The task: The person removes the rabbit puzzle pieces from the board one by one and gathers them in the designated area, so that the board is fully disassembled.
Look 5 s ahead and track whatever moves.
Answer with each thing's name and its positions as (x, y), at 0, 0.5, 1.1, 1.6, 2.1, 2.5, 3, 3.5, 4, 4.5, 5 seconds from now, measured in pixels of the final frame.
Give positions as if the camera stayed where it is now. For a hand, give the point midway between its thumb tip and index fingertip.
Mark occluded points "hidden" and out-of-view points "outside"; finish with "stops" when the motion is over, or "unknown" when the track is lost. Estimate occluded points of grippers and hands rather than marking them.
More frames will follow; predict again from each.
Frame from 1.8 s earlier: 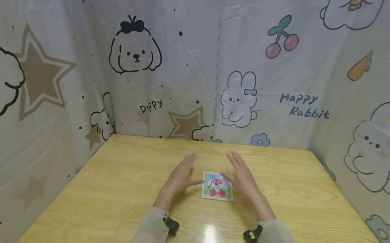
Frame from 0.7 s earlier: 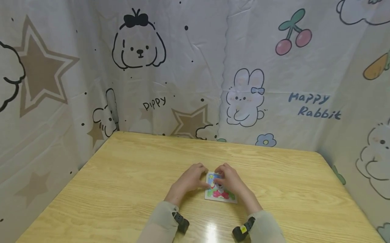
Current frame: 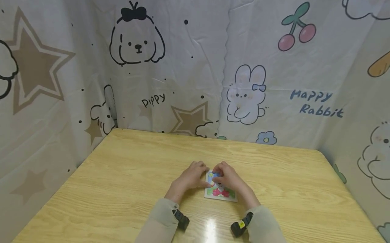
blue puzzle piece with yellow-green patch: (211, 176) (212, 177) (211, 177) (212, 176) (212, 176) (211, 175) (213, 174) (219, 176) (228, 177) (236, 178) (243, 180)
right hand: (212, 174) (212, 174) (211, 174) (212, 174) (212, 174) (212, 172) (215, 171) (222, 172) (230, 173) (238, 174) (244, 175)

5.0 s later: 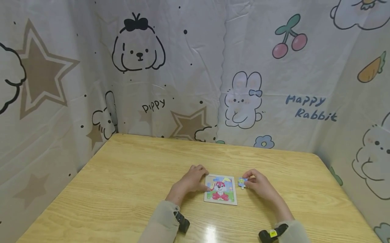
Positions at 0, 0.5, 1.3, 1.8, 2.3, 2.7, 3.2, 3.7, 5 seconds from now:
right hand: (243, 178) (243, 178) (243, 178) (233, 176) (221, 176) (216, 177) (215, 178) (215, 178) (219, 175)

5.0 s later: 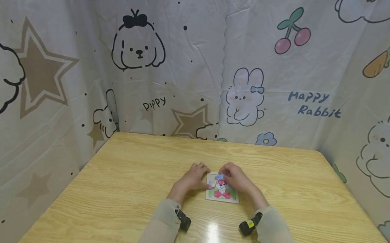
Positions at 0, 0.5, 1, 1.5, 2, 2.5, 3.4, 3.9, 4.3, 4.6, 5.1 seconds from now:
blue puzzle piece with red edge: (219, 178) (219, 178) (221, 177) (230, 177) (240, 179) (248, 180) (258, 182) stops
right hand: (220, 174) (220, 173) (221, 172) (230, 172) (241, 174) (249, 175) (258, 177) (258, 177) (257, 177) (250, 175) (234, 177)

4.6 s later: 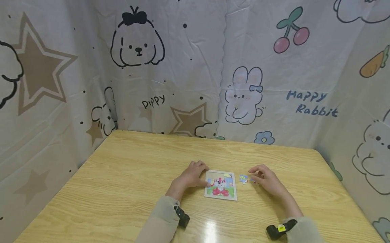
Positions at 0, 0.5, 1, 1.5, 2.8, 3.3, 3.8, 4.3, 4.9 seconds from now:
blue puzzle piece with pale yellow patch: (228, 177) (228, 177) (228, 177) (228, 178) (227, 177) (227, 176) (228, 176) (236, 176) (249, 178)
right hand: (248, 173) (232, 175) (226, 177) (225, 177) (223, 176) (225, 173) (227, 171) (235, 170) (249, 172)

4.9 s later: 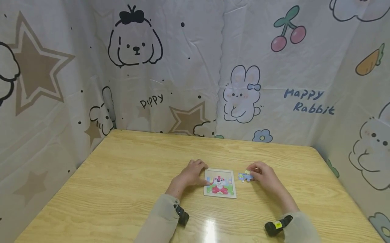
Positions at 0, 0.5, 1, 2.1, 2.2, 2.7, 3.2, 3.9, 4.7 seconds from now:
blue puzzle piece with pale yellow patch: (247, 176) (260, 178) (269, 179) stops
right hand: (247, 170) (259, 172) (267, 174) (266, 175) (265, 174) (246, 172) (223, 175) (213, 178) (213, 178)

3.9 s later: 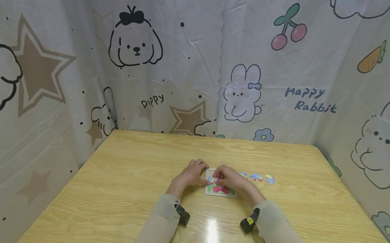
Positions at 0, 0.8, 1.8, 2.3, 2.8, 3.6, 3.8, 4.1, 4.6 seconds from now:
blue puzzle piece with orange and white marking: (211, 180) (212, 180) (215, 179) (224, 179) (233, 181) (244, 185) stops
right hand: (214, 178) (214, 177) (218, 175) (227, 176) (235, 178) (245, 181) stops

